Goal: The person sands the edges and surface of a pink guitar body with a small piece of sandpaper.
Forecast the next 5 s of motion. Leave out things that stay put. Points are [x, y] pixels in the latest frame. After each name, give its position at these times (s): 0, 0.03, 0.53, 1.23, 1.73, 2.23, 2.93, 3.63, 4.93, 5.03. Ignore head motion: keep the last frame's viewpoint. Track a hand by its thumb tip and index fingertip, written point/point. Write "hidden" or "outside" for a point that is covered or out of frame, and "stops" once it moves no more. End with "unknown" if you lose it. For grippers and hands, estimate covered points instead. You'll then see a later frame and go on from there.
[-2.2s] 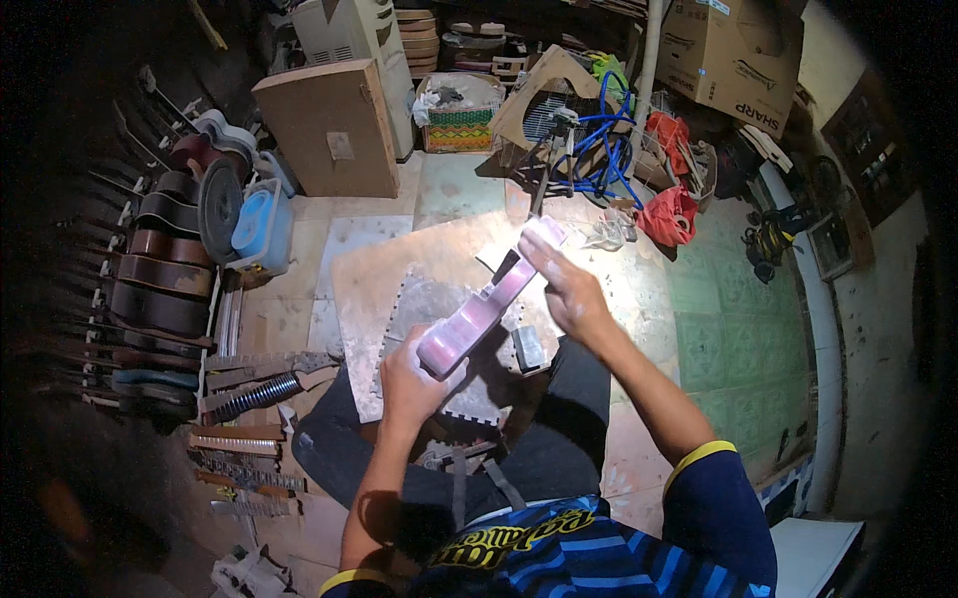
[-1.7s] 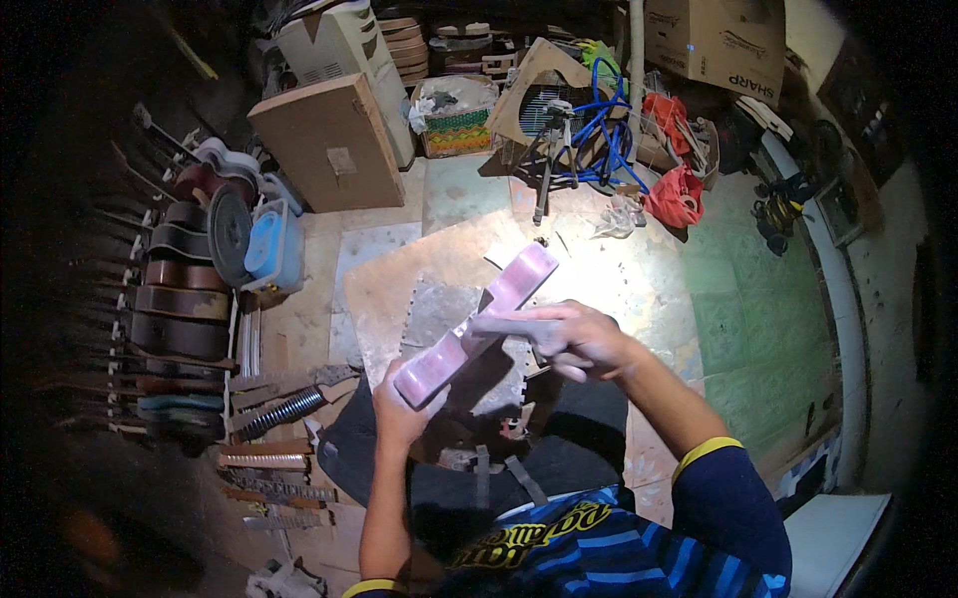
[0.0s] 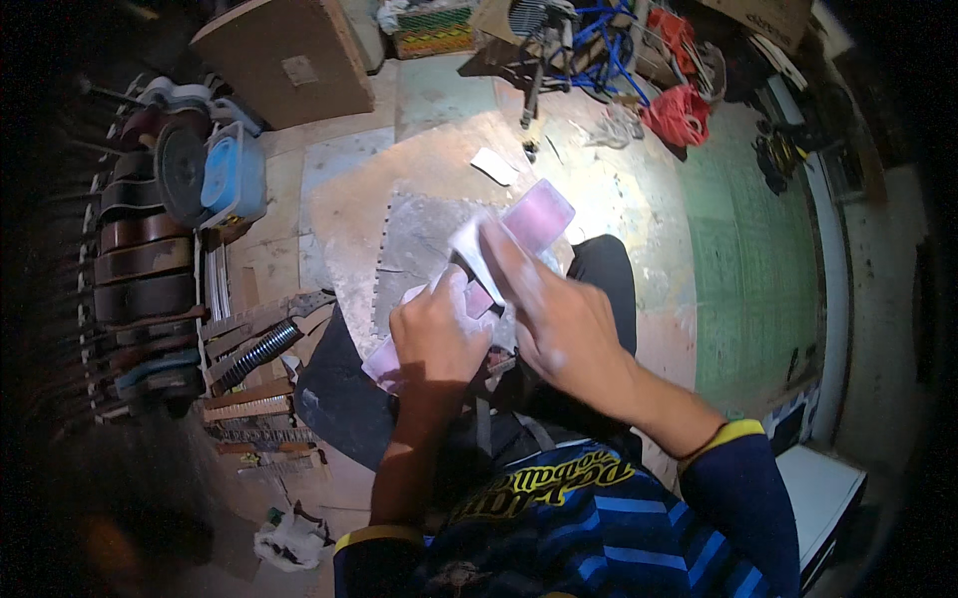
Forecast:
pink guitar body: [476, 292] [476, 293] [474, 296] [456, 272] [430, 252] [409, 262] [429, 250] [436, 255] [471, 299] [472, 295]
small folded white sandpaper: [474, 251] [470, 247] [478, 242] [539, 303] hidden hidden hidden hidden hidden hidden
thin metal scraper blade: hidden hidden hidden hidden hidden hidden hidden [497, 286] [575, 244] [576, 269]
left hand: [479, 311]/[461, 257] [478, 313]/[460, 255] [479, 312]/[454, 252] [482, 289]/[438, 248] [419, 243]/[344, 218] [381, 296]/[327, 256] [379, 287]/[350, 273] [476, 241]/[454, 203] [528, 275]/[497, 249] [523, 274]/[496, 248]
right hand: [528, 321]/[499, 240] [525, 316]/[491, 233] [545, 335]/[519, 254] [547, 328]/[534, 288] [497, 245]/[515, 189] [441, 255]/[428, 202] [459, 209]/[491, 148] [504, 299]/[489, 281] [545, 248]/[578, 255] [545, 262]/[576, 270]

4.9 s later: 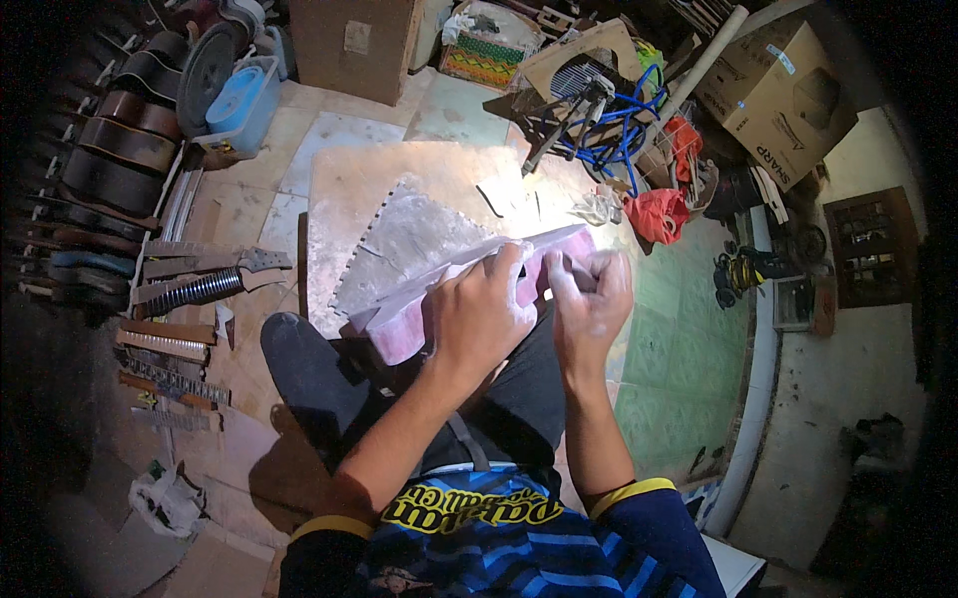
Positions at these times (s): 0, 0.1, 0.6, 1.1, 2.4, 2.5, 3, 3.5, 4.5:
pink guitar body: [469, 290] [470, 287] [475, 289] [480, 291] [486, 298] stops
thin metal scraper blade: [578, 271] [571, 292] [572, 293] [567, 305] [569, 311] [582, 283] [581, 282] [579, 286] [566, 293]
left hand: [525, 286]/[510, 253] [521, 284]/[509, 252] [517, 291]/[513, 253] [517, 298]/[515, 255] [518, 310]/[515, 264] [512, 310]/[512, 265] [514, 310]/[512, 263] stops
right hand: [552, 266]/[576, 281] [547, 278]/[571, 292] [547, 273]/[569, 292] [547, 276]/[570, 299] [549, 283]/[570, 307] [553, 272]/[575, 295] [549, 280]/[571, 301] stops

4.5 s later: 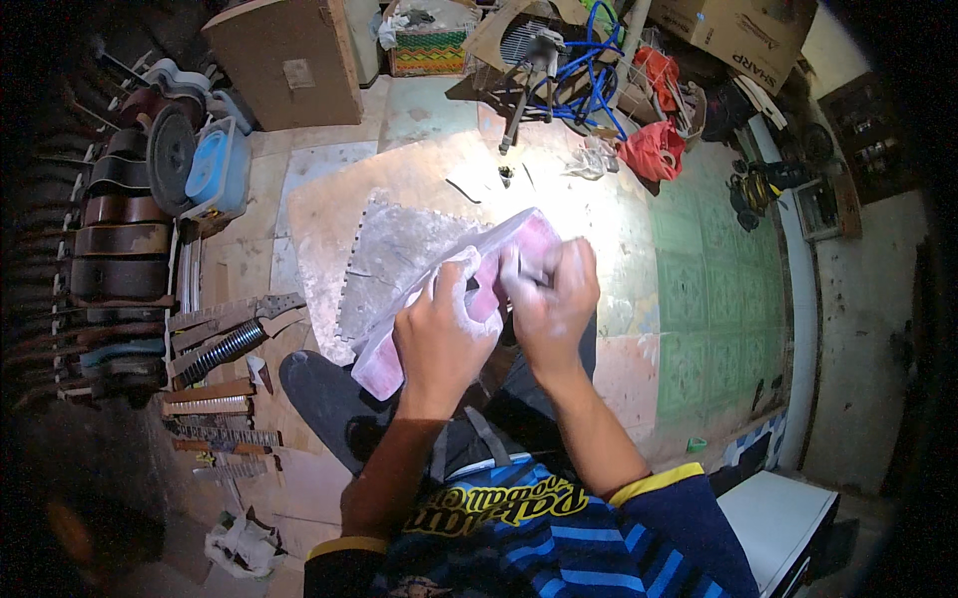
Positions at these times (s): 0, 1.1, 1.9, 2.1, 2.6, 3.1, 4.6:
pink guitar body: [455, 300] [428, 267] [414, 247] [421, 247] [426, 277] [425, 288] [420, 258]
thin metal scraper blade: [531, 272] [557, 279] [510, 281] [500, 322] [493, 233] [493, 233] [487, 244]
left hand: [483, 294]/[466, 261] [458, 262]/[451, 219] [431, 248]/[417, 235] [454, 235]/[420, 201] [467, 264]/[447, 199] [475, 276]/[459, 213] [456, 243]/[415, 187]
right hand: [504, 260]/[534, 278] [559, 258]/[570, 280] [507, 307]/[504, 310] [499, 300]/[495, 297] [496, 205]/[506, 207] [486, 213]/[503, 217] [475, 241]/[485, 243]

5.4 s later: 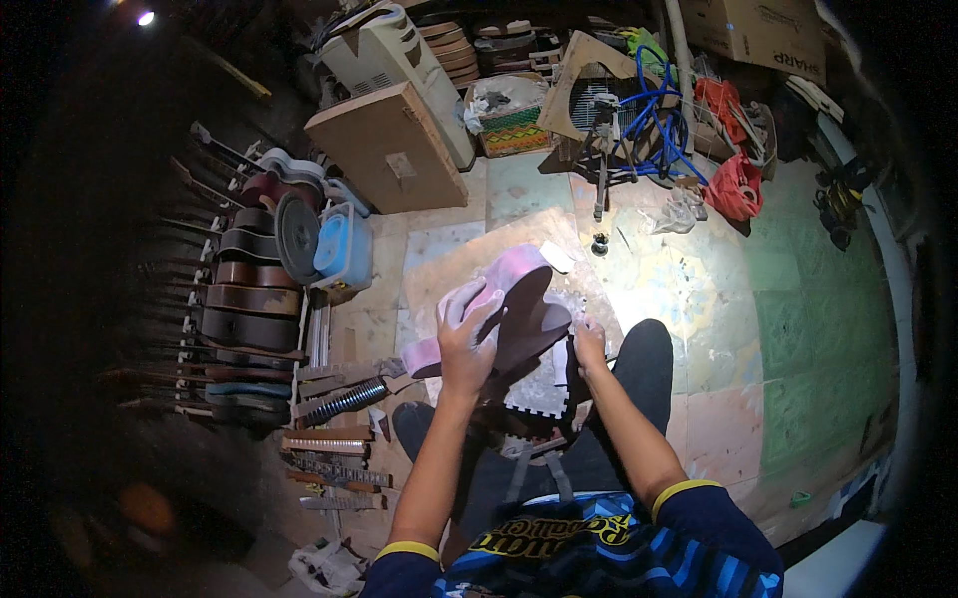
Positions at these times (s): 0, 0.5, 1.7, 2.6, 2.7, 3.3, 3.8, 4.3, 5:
pink guitar body: [486, 317] [483, 338] [495, 334] [495, 333] [501, 334] [517, 351] [521, 356] [513, 350] [513, 349]
small folded white sandpaper: [560, 360] [560, 360] [560, 360] [567, 352] [567, 349] [459, 380] [447, 381] stops
left hand: [501, 316]/[496, 293] [516, 355]/[461, 317] [460, 377]/[431, 351] [432, 351]/[428, 347] [439, 355]/[432, 348] [473, 392]/[449, 371] [466, 388]/[442, 363] [453, 384]/[432, 352] [453, 378]/[426, 349]
right hand: [575, 314]/[574, 315] [503, 285]/[512, 257] [586, 307]/[583, 298] [579, 352]/[583, 342] [582, 352]/[583, 342] [482, 422]/[471, 379] [479, 423]/[455, 376] [469, 426]/[452, 373] [466, 420]/[447, 369]

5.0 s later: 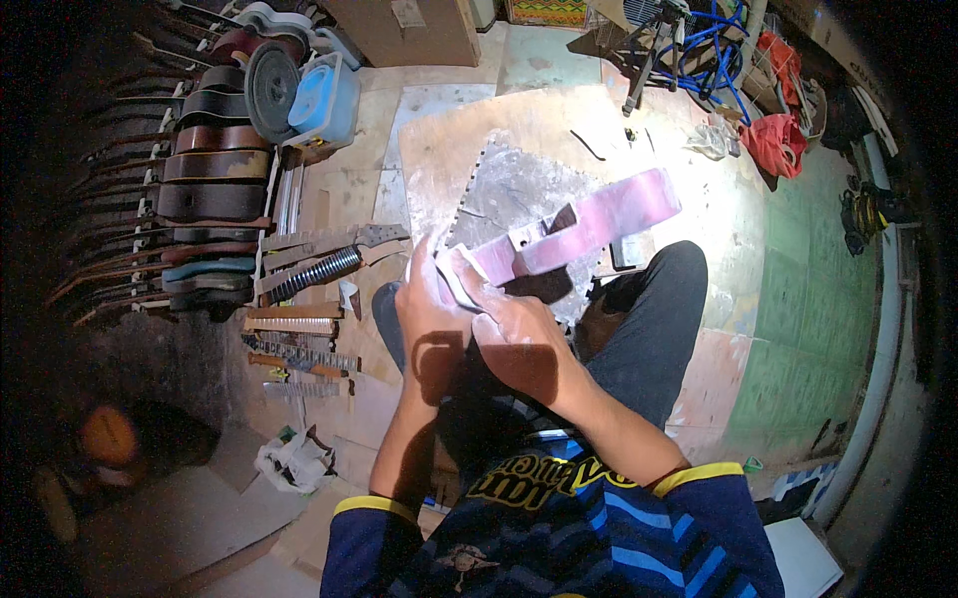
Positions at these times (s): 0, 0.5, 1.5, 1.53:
pink guitar body: [552, 244] [555, 234] [551, 207] [550, 208]
small folded white sandpaper: [457, 275] [475, 259] [486, 244] [486, 247]
right hand: [482, 329]/[464, 258] [494, 305]/[474, 236] [497, 292]/[477, 243] [492, 298]/[471, 250]

